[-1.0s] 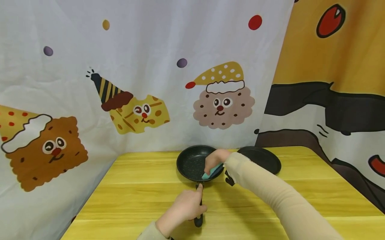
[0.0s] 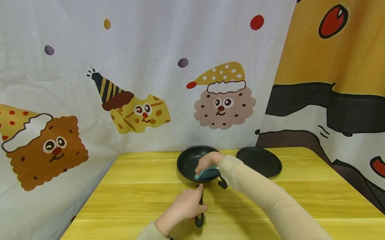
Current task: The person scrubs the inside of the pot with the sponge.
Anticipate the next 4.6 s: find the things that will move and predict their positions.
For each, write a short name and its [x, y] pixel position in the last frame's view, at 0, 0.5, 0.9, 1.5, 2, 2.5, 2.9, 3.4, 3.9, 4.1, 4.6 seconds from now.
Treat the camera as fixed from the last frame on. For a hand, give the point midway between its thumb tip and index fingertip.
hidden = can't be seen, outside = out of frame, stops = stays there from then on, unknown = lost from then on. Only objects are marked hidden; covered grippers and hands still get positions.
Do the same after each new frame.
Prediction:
teal sponge with dark scouring side: [206, 173] [202, 173] [198, 173] [192, 170] [190, 171] [186, 169] [185, 166] [185, 165] [188, 160] [191, 159] [198, 157]
right hand: [197, 176] [192, 171] [188, 170] [183, 164] [184, 166] [180, 164] [180, 161] [180, 160] [184, 155] [186, 153] [193, 153]

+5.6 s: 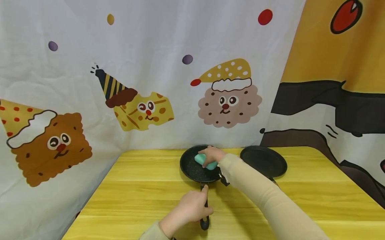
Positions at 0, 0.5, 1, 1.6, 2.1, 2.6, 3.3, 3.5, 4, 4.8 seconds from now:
teal sponge with dark scouring side: [206, 161] [208, 162] [210, 166] [210, 171] [204, 174] [200, 174] [196, 170] [195, 167] [197, 162] [205, 159]
right hand: [201, 160] [204, 162] [205, 167] [205, 173] [200, 178] [196, 176] [191, 170] [191, 167] [194, 162] [203, 159]

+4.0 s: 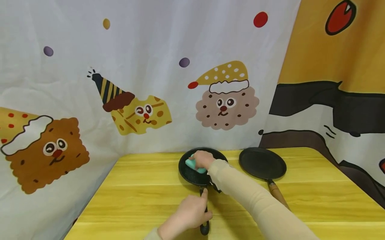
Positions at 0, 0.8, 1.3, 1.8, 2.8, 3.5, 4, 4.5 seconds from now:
teal sponge with dark scouring side: [196, 165] [204, 162] [207, 163] [208, 165] [208, 163] [210, 166] [209, 171] [204, 176]
right hand: [192, 165] [202, 161] [205, 163] [205, 164] [205, 165] [207, 168] [207, 173] [202, 179]

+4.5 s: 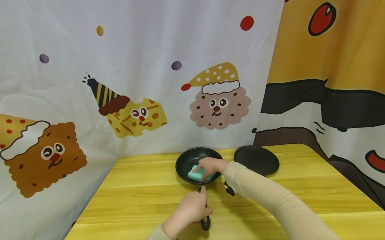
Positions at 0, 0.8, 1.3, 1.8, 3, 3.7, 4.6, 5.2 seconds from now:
teal sponge with dark scouring side: [200, 175] [192, 174] [191, 169] [193, 164] [197, 167] [200, 159] [235, 142] [256, 139]
right hand: [198, 178] [188, 177] [186, 170] [190, 164] [194, 170] [195, 160] [232, 138] [254, 135]

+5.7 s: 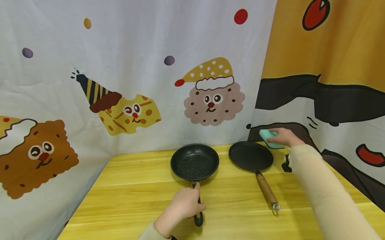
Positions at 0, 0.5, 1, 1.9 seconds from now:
teal sponge with dark scouring side: [272, 139] [283, 145] [285, 150] [284, 153]
right hand: [270, 135] [282, 141] [285, 146] [283, 150]

